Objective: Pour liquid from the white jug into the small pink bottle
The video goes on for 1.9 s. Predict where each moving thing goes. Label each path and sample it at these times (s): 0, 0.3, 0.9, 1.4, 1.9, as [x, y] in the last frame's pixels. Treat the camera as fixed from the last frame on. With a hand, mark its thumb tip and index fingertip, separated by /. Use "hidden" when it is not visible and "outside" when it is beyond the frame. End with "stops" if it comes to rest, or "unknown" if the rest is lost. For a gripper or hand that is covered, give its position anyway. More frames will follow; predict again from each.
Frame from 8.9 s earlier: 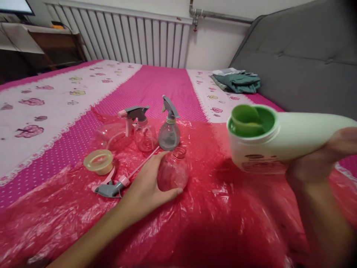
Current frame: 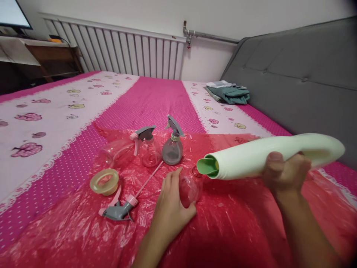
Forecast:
white detergent jug with green spout: [267, 156] [268, 156] [275, 152] [276, 151] [278, 151]
right hand: [265, 151]/[272, 161] [264, 152]/[271, 160] [266, 153]/[270, 155] [269, 155]/[268, 152] [272, 156]/[268, 139]

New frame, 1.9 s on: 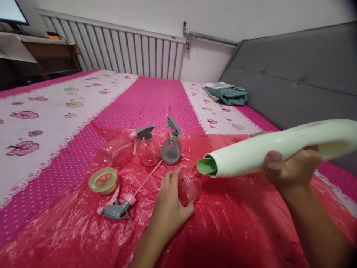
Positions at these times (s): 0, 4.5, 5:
white detergent jug with green spout: [273, 150] hidden [246, 159]
small round pink bottle without sprayer: [190, 186] [188, 181] [183, 182]
left hand: [188, 200]/[182, 169] [188, 192]/[178, 167] [184, 192]/[174, 164]

